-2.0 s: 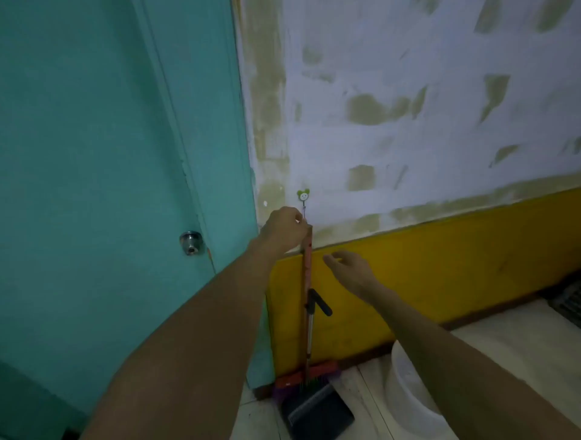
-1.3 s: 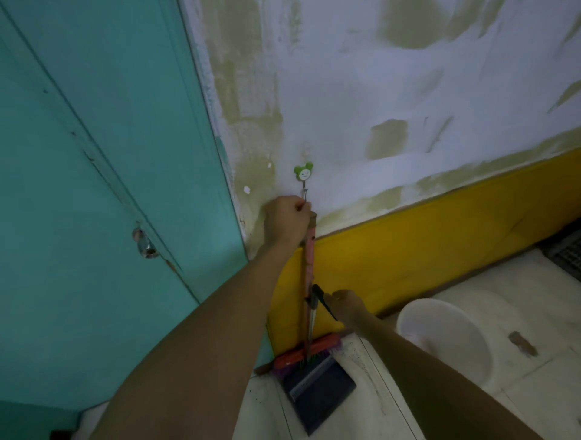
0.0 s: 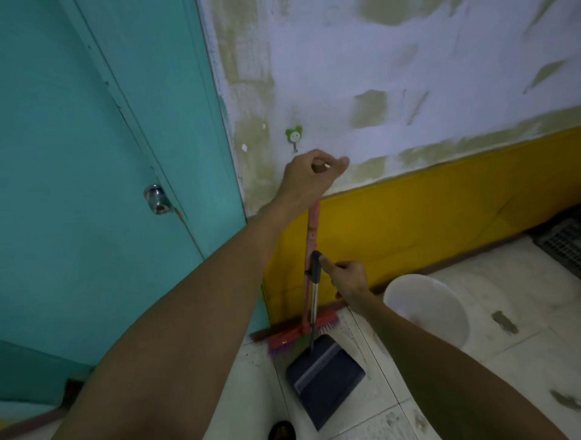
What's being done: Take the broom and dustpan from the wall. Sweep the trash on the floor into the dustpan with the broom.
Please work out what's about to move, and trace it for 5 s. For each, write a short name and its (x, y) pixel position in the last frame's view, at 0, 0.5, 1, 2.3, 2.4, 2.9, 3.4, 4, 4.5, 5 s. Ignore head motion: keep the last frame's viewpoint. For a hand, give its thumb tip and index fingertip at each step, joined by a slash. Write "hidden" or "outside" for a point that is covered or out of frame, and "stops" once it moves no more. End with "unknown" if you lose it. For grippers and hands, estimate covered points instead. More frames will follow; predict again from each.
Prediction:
red broom with pink handle: (310, 263) (343, 367) outside outside outside outside outside outside outside outside
dark long-handled dustpan: (322, 374) outside outside outside outside hidden hidden hidden outside outside
left hand: (344, 160)/(338, 171) (380, 266)/(369, 302) outside outside outside outside unknown
right hand: (321, 258)/(335, 278) (349, 343)/(365, 368) outside outside outside outside unknown

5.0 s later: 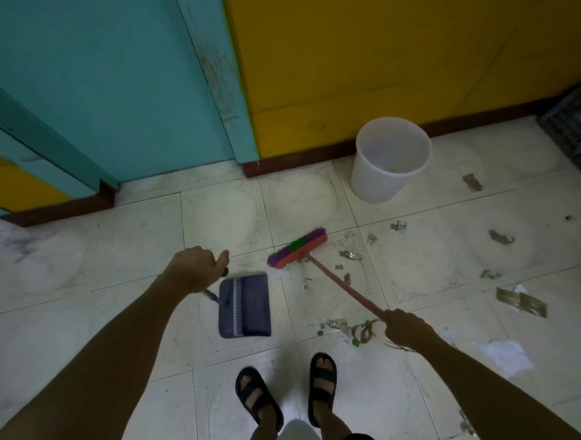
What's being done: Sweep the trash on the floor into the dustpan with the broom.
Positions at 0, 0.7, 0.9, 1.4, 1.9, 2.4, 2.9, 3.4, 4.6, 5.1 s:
red broom with pink handle: (334, 279) (360, 280) (371, 249) (392, 277) (393, 316) (346, 330) (466, 344) (445, 356) (563, 346) outside
dark long-handled dustpan: (243, 306) (254, 329) (281, 309) (313, 295) (284, 371) (304, 371) (414, 361) (444, 363) outside outside
left hand: (228, 251)/(216, 271) (252, 267)/(229, 273) (241, 268)/(226, 271) (272, 249)/(258, 257) (257, 276)/(240, 288) (261, 290)/(242, 303) (356, 274)/(341, 285) (398, 256)/(382, 261) (511, 208)/(498, 214) (558, 155)/(539, 168)
right hand: (385, 325)/(386, 321) (413, 360)/(412, 354) (402, 313)/(398, 314) (427, 333)/(428, 343) (445, 403)/(445, 395) (399, 368)/(404, 365) (566, 394)/(563, 387) (556, 417)/(543, 400) outside outside

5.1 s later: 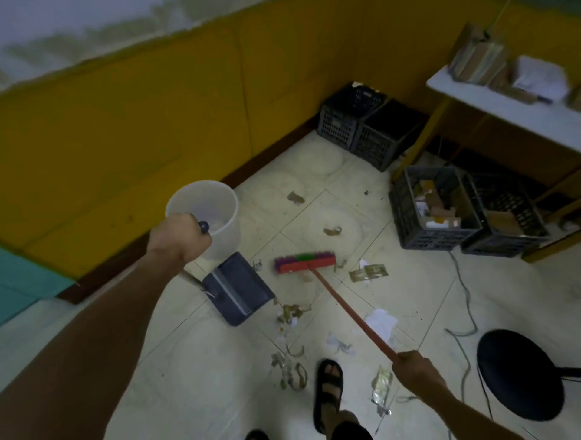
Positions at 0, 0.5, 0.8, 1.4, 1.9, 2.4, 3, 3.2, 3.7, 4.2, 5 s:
red broom with pink handle: (340, 301) (355, 210) (336, 171) (297, 161) (322, 189) (366, 202) (358, 201) (339, 202) (354, 249) (403, 243) (322, 255)
dark long-handled dustpan: (235, 289) (296, 211) (293, 176) (261, 141) (275, 147) (299, 178) (290, 164) (287, 163) (310, 199) (329, 221) (274, 201)
wide brown tape strip: (368, 272) (368, 272) (368, 272) (368, 272) (368, 272) (368, 272) (368, 272) (368, 272) (368, 272) (368, 272) (326, 253)
brown cardboard scrap: (296, 198) (296, 198) (296, 198) (292, 183) (304, 209) (312, 227) (312, 227) (312, 227) (308, 240) hidden hidden
left hand: (203, 224)/(193, 241) (269, 161)/(264, 166) (277, 132)/(271, 135) (263, 114)/(257, 117) (275, 118)/(269, 116) (292, 139)/(283, 141) (283, 132)/(277, 127) (279, 133)/(273, 127) (293, 148)/(284, 150) (307, 165)/(296, 167) (280, 165)/(270, 164)
right hand: (392, 361)/(396, 368) (380, 256)/(378, 260) (346, 203)/(349, 209) (311, 181)/(313, 184) (343, 218)/(342, 219) (389, 243)/(386, 245) (351, 229)/(348, 228) (330, 226)/(327, 229) (355, 283)/(357, 286) (405, 285)/(398, 286) (304, 277)/(304, 283)

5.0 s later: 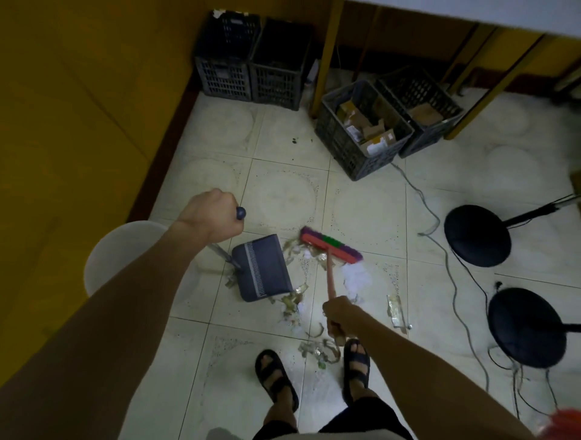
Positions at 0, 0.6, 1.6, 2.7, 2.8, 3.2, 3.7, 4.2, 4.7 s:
red broom with pink handle: (330, 274) (387, 304) (398, 353) (338, 281) (343, 295) (375, 341) (349, 322) (308, 308) (371, 345)
dark long-handled dustpan: (260, 268) (330, 325) (319, 375) (308, 379) (306, 392) outside outside (320, 428) outside
white paper scrap: (356, 277) (356, 277) (375, 334) (331, 292) stops
wide brown tape strip: (320, 255) (326, 286) (326, 286) (326, 286) (326, 286) (329, 302) (324, 287) stops
left hand: (235, 213)/(225, 223) (295, 248)/(285, 263) (296, 296)/(284, 316) (245, 363)/(251, 395) (243, 378)/(245, 410) outside outside outside outside
right hand: (328, 312)/(329, 317) (399, 356)/(394, 358) (369, 373)/(381, 373) (373, 301)/(373, 307) (380, 317)/(380, 323) (424, 367)/(422, 365) (403, 344)/(402, 343) (350, 303)/(354, 309) (424, 339)/(432, 342)

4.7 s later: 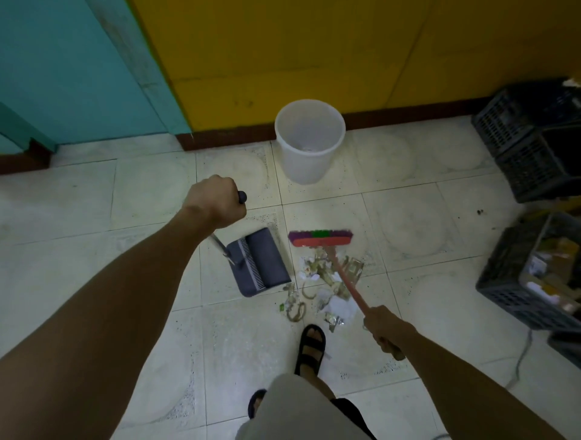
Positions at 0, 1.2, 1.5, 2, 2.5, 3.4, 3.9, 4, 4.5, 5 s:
red broom with pink handle: (343, 277) (356, 307) (385, 302) (390, 293) (386, 263) (344, 345) (408, 355) (412, 362) (398, 342) (325, 304)
dark long-handled dustpan: (256, 262) (253, 361) (287, 335) (290, 302) (297, 266) (255, 323) (269, 314) (274, 309) (279, 262) (263, 239)
white paper scrap: (341, 307) (341, 307) (341, 307) (341, 307) (341, 307) (341, 307) (341, 307) (341, 307) (341, 307) (323, 295)
wide brown tape strip: (350, 275) (350, 275) (350, 275) (350, 275) (350, 275) (348, 300) stops
left hand: (241, 198)/(229, 206) (213, 289)/(206, 309) (250, 270)/(246, 289) (276, 231)/(261, 237) (289, 217)/(277, 220) (262, 263)/(249, 265) (267, 270)/(255, 271) (272, 264)/(261, 264) (280, 223)/(268, 224) (274, 214)/(262, 213)
right hand: (370, 325)/(372, 334) (433, 323)/(435, 317) (469, 321)/(469, 315) (471, 361)/(472, 357) (399, 311)/(396, 317) (352, 408)/(353, 403) (408, 406)/(399, 408) (406, 404)/(399, 403) (388, 385)/(386, 390) (311, 330)/(309, 335)

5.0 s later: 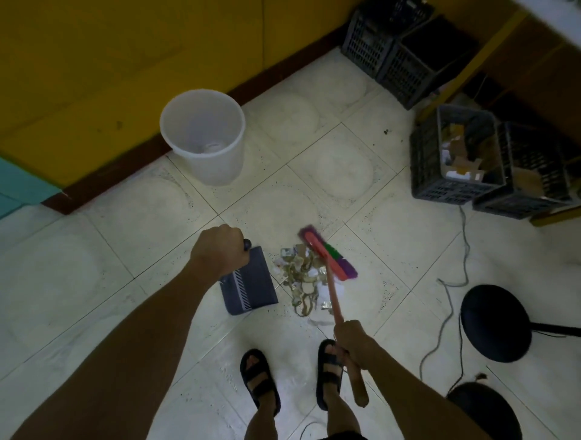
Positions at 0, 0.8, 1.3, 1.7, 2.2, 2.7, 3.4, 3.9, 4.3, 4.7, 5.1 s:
red broom with pink handle: (334, 298) (408, 334) (318, 290) (345, 292) (363, 291) (372, 304) (306, 316) (300, 319) (308, 294) (278, 318) (348, 315)
dark long-handled dustpan: (247, 281) (269, 275) (236, 258) (238, 262) (259, 275) (242, 281) (241, 282) (242, 286) (241, 290) (238, 292) (245, 314)
white paper scrap: (327, 290) (352, 292) (311, 274) (324, 271) (324, 271) (324, 271) (295, 293) (262, 289) (264, 288) (253, 293) hidden
wide brown tape strip: (329, 264) (329, 264) (313, 251) (312, 256) (312, 256) (312, 256) (280, 268) (271, 269) (264, 271) (258, 286) (252, 302)
curled brown tape strip: (303, 306) (303, 306) (300, 301) (303, 304) (303, 304) (303, 304) (290, 312) (293, 318) (307, 318) stops
left hand: (242, 247)/(229, 254) (254, 236)/(243, 240) (235, 225)/(224, 227) (240, 222)/(228, 223) (243, 235)/(232, 237) (235, 244)/(225, 243) (248, 239)/(236, 240) (243, 243)/(233, 245) (238, 245)/(227, 248) (242, 245)/(232, 250) (220, 266)/(208, 272)
right hand: (337, 331)/(336, 335) (402, 363)/(405, 364) (300, 303)/(303, 305) (344, 313)/(343, 315) (378, 315)/(381, 325) (392, 354)/(389, 366) (314, 356)/(306, 369) (332, 373)/(329, 389) (324, 329)/(317, 340) (299, 366)/(302, 378) (368, 347)/(371, 368)

